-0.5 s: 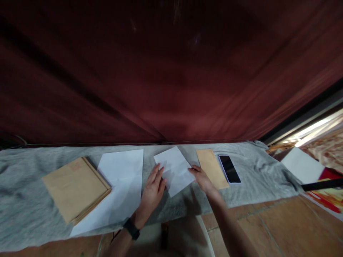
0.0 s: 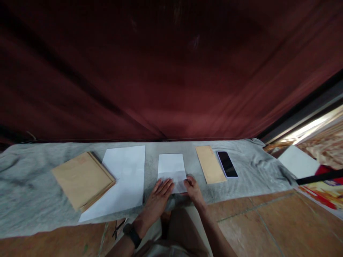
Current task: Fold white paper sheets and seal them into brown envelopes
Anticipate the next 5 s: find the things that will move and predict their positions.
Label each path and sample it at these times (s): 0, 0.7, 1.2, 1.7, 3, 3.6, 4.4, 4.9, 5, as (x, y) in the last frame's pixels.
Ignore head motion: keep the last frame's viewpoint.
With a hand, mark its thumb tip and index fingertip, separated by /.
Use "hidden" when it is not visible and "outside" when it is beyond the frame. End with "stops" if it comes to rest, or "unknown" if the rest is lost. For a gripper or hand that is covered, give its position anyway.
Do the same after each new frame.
folded white paper sheet: (172, 172) (172, 175) (171, 173) (172, 176) (171, 167) (170, 165) stops
left hand: (165, 196)/(176, 187) (164, 196)/(174, 187) (167, 198)/(176, 187) (168, 173)/(168, 163) (159, 172)/(160, 175) (158, 168)/(158, 171) (158, 163)/(156, 163) stops
right hand: (185, 179)/(183, 179) (171, 166)/(167, 158) (177, 189)/(172, 179) (178, 198)/(173, 185) (183, 169)/(183, 171) (182, 164)/(183, 167) (180, 159)/(183, 162) (181, 159)/(182, 158) (178, 162)/(179, 158)

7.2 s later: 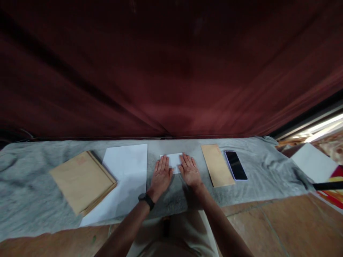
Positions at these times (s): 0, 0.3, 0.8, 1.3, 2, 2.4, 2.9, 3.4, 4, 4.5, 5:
folded white paper sheet: (175, 163) (173, 164) (173, 165) (178, 163) (173, 178) stops
left hand: (171, 171)/(168, 160) (166, 167)/(165, 157) (166, 160)/(166, 158) (162, 151)/(163, 155) (161, 175)/(163, 167) (162, 177)/(162, 166) (179, 200)/(177, 183) (168, 188)/(166, 174) (172, 190)/(169, 176) (177, 211)/(175, 191) (176, 214)/(173, 193)
right hand: (180, 167)/(180, 157) (180, 167)/(180, 157) (180, 166)/(180, 157) (180, 169)/(175, 163) (187, 191)/(181, 193) (180, 189)/(179, 177) (181, 187)/(177, 176) (175, 187)/(176, 174) (183, 186)/(181, 174) (182, 188)/(179, 176) (184, 196)/(180, 184)

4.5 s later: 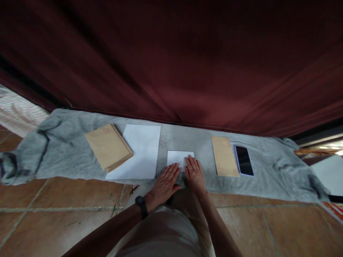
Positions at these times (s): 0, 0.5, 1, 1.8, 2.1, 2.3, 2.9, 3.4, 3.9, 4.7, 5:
folded white paper sheet: (181, 161) (181, 161) (181, 161) (183, 159) (184, 157) (186, 155) (187, 165) (185, 164) stops
left hand: (180, 186)/(181, 170) (179, 188)/(179, 171) (178, 185)/(180, 171) (181, 174)/(180, 161) (187, 162)/(188, 157) (183, 163)/(182, 160) (175, 165)/(177, 155) (187, 185)/(189, 170) (180, 187)/(178, 171) (107, 153)/(99, 160) unknown
right hand: (187, 169)/(186, 159) (188, 175)/(186, 165) (186, 181)/(183, 170) (197, 164)/(194, 165) (193, 170)/(189, 164) (185, 177)/(182, 167) (198, 167)/(195, 170) (197, 168)/(198, 164) (185, 173)/(187, 162) stops

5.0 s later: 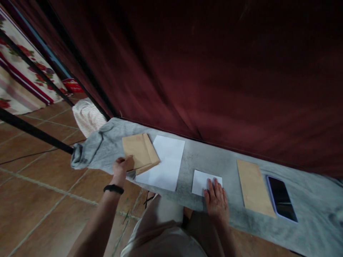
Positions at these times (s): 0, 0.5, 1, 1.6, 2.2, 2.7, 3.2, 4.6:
folded white paper sheet: (206, 184) (210, 184) (211, 182) (212, 182) (210, 183) (212, 181) (219, 182) (222, 182)
brown envelope: (147, 150) (158, 148) (171, 158) stops
right hand: (206, 193)/(210, 181) (206, 191)/(211, 180) (207, 191)/(211, 179) (209, 195)/(209, 182) (205, 188)/(203, 176) (210, 190)/(210, 178) (213, 191)/(217, 180) (220, 197)/(223, 184)

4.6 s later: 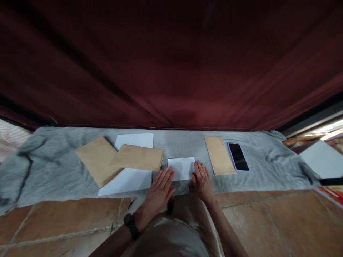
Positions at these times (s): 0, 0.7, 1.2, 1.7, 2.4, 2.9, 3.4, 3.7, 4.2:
brown envelope: (138, 158) (140, 157) (151, 158) (159, 168) (163, 165) (178, 190) (185, 198) (191, 204) (194, 210)
left hand: (171, 186)/(172, 170) (144, 173)/(150, 149) (151, 172)/(157, 147) (159, 178)/(168, 160) (155, 172)/(162, 155) (166, 193)/(181, 183) (173, 199)/(192, 197) (173, 193)/(191, 196) (169, 188)/(187, 199)
right hand: (193, 176)/(194, 164) (157, 161)/(156, 163) (168, 168)/(166, 170) (170, 177)/(166, 175) (197, 172)/(194, 163) (179, 194)/(173, 190) (162, 191)/(164, 173) (161, 187)/(161, 168) (157, 188)/(163, 168)

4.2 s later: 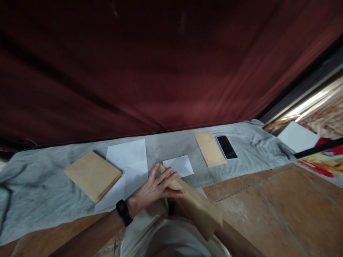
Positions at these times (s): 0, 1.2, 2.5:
left hand: (167, 188)/(184, 193) (158, 169)/(158, 157) (170, 163)/(170, 161)

